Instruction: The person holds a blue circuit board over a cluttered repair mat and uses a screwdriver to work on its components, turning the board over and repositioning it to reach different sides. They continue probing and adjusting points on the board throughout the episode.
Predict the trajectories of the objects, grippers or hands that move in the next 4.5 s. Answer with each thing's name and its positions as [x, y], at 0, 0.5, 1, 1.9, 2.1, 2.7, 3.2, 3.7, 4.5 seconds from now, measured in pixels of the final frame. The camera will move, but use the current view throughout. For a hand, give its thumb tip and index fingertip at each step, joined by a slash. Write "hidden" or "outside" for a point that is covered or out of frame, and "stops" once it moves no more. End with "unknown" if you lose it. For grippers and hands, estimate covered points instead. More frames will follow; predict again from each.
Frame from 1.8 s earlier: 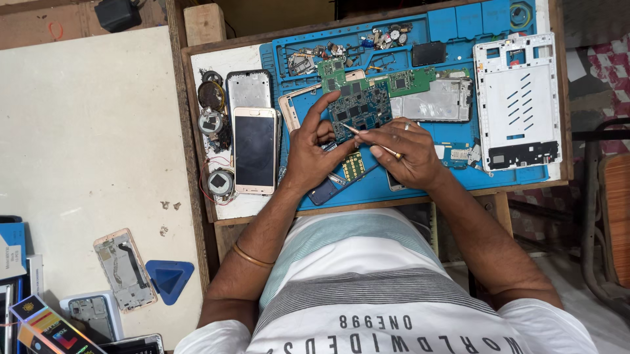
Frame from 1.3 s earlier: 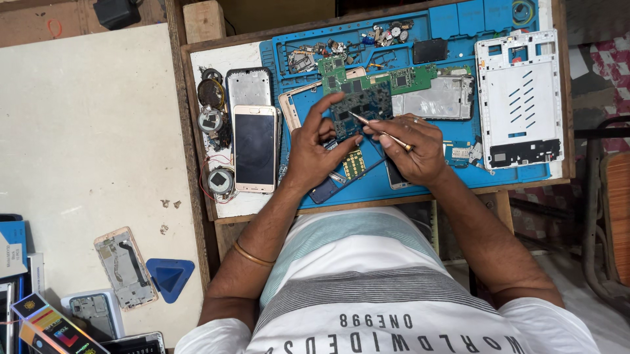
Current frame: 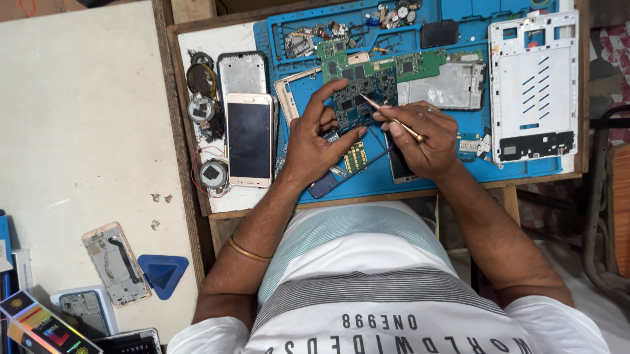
left hand: [363, 131]/[344, 79] [362, 131]/[341, 80] [358, 129]/[332, 75] [363, 134]/[345, 81] [362, 134]/[345, 83] [362, 133]/[350, 89] [365, 135]/[344, 79] [358, 129]/[332, 73] [357, 129]/[331, 75]
right hand: [391, 122]/[385, 107] [388, 131]/[380, 118] [395, 120]/[388, 107] [390, 124]/[383, 113] [387, 130]/[380, 118] [407, 113]/[395, 106] [393, 122]/[386, 113] [397, 116]/[393, 103] [391, 121]/[385, 110]

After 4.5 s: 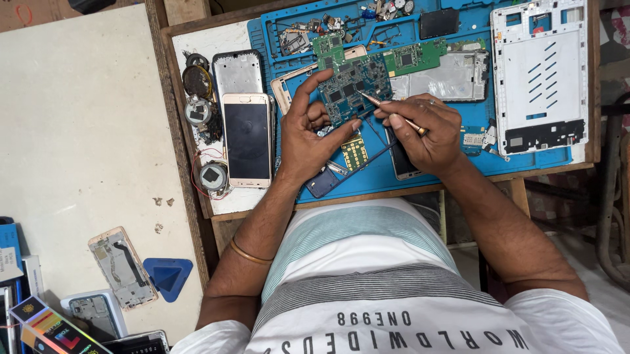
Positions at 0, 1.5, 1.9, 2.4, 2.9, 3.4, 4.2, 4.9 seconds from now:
blue circuit board: [354, 88] [362, 97] [358, 90] [356, 90] [357, 92] [360, 96] stops
small metal screwdriver: [392, 112] [410, 103] [409, 101] [400, 111] [404, 104] [401, 107] [396, 115] [388, 119]
left hand: [357, 125]/[329, 71] [358, 126]/[343, 81] [358, 126]/[333, 74] [357, 125]/[330, 71] [358, 128]/[331, 72] [361, 130]/[337, 75] [362, 130]/[336, 74] [364, 133]/[341, 76]
right hand: [392, 115]/[385, 104] [406, 102]/[402, 97] [405, 101]/[402, 94] [394, 112]/[390, 104] [400, 105]/[397, 96] [397, 108]/[393, 100] [389, 118]/[391, 105] [383, 125]/[382, 113]

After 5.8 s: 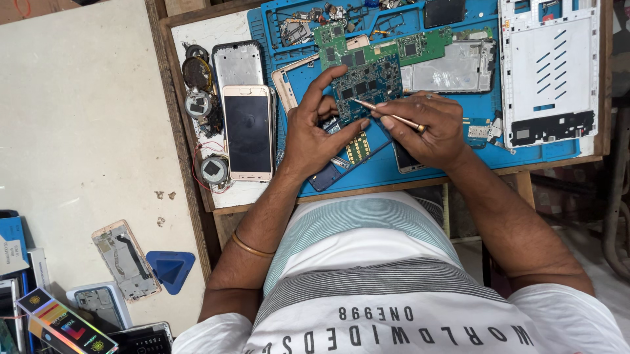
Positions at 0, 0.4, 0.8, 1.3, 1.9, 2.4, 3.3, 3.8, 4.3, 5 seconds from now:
blue circuit board: [367, 89] [369, 91] [372, 93] [374, 95] [372, 93] [369, 91] [378, 85] [374, 94] [374, 96] [380, 89]
small metal screwdriver: [389, 114] [395, 110] [396, 111] [394, 113] [390, 115] [388, 118] [428, 96] [424, 103] [424, 104] [442, 96]
left hand: [366, 122]/[343, 66] [367, 125]/[345, 70] [366, 127]/[350, 74] [369, 127]/[357, 79] [369, 127]/[347, 67] [366, 124]/[342, 64] [339, 100]/[333, 62] [333, 97]/[338, 91] [335, 96]/[339, 92] [340, 101]/[337, 61]
right hand: [383, 119]/[381, 107] [387, 114]/[388, 102] [390, 116]/[390, 104] [390, 119]/[389, 107] [385, 121]/[384, 110] [385, 123]/[381, 113] [409, 92]/[413, 96] [404, 103]/[409, 105] [403, 103]/[408, 105] [420, 83]/[413, 94]

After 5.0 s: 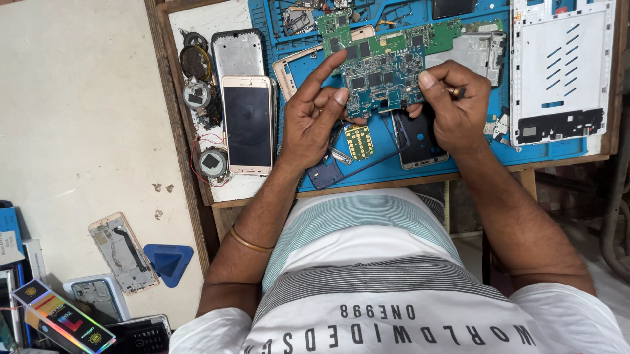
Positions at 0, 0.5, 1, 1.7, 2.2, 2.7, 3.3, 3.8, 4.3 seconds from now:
blue circuit board: [384, 82] [386, 78] [389, 79] [389, 84] [378, 69] [381, 76] stops
small metal screwdriver: [448, 90] [452, 89] [456, 90] [461, 88] [408, 102] [416, 102] [401, 107] [400, 107] [389, 104]
left hand: [343, 94]/[341, 52] [340, 95]/[337, 52] [345, 98]/[339, 53] [376, 126]/[357, 62] [369, 113]/[346, 52] [377, 121]/[351, 51] [372, 119]/[350, 56] stops
right hand: [426, 77]/[418, 87] [429, 74]/[421, 88] [433, 74]/[425, 89] [442, 72]/[430, 81] [414, 106]/[397, 91] [409, 103]/[405, 95] [394, 110]/[395, 98] [393, 110]/[394, 99] [384, 110]/[386, 98]

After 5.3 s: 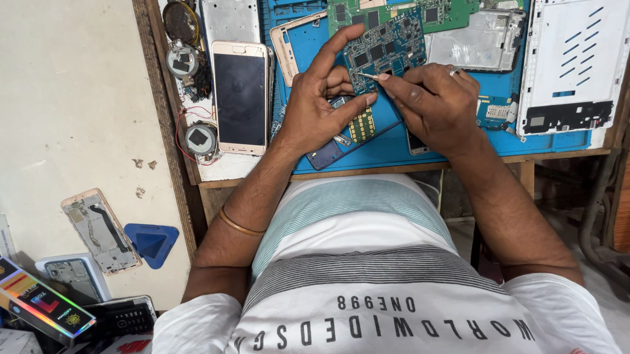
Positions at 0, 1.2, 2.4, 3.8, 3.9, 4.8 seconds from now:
blue circuit board: [385, 52] [379, 43] [390, 54] [381, 58] [381, 59] [377, 64]
small metal screwdriver: [392, 84] [394, 92] [398, 93] [433, 45] [432, 48] [429, 61]
left hand: [373, 98]/[355, 24] [373, 91]/[345, 25] [376, 102]/[358, 29] [368, 103]/[348, 31] [366, 104]/[345, 26] [362, 101]/[338, 22]
right hand: [388, 88]/[383, 79] [387, 93]/[388, 78] [388, 92]/[389, 80] [437, 58]/[424, 64] [434, 61]/[425, 70] [427, 67]/[419, 84]

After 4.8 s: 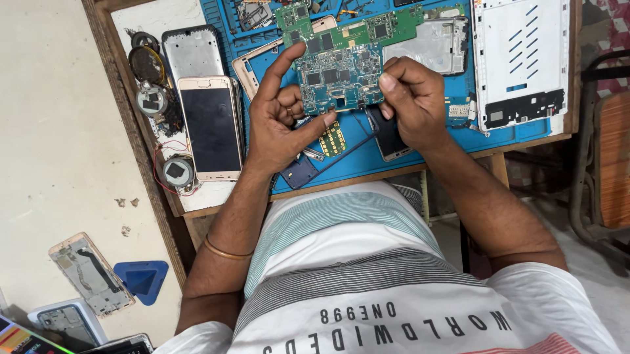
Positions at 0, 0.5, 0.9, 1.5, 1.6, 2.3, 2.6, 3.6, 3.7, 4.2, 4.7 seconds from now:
blue circuit board: [341, 80] [340, 80] [335, 76] [333, 76] [333, 76] [330, 83] [325, 93] [315, 85] stops
small metal screwdriver: [389, 71] [387, 71] [384, 69] [391, 77] [391, 78] [392, 81] [386, 87] [386, 84] [385, 83] [376, 82] [374, 81]
left hand: [331, 116]/[297, 47] [329, 116]/[296, 45] [324, 114]/[292, 42] [323, 111]/[286, 39] [323, 112]/[286, 38] [335, 119]/[292, 51] [338, 128]/[300, 57] [331, 117]/[293, 60] [333, 117]/[296, 61] stops
right hand: [387, 77]/[384, 93] [392, 76]/[386, 100] [393, 75]/[376, 88] [380, 86]/[376, 85] [380, 85]/[377, 87] [378, 89]/[375, 90] [372, 97]/[372, 100] [374, 83]/[377, 70] [374, 83]/[375, 70] [368, 83]/[370, 76] [364, 82]/[366, 73]

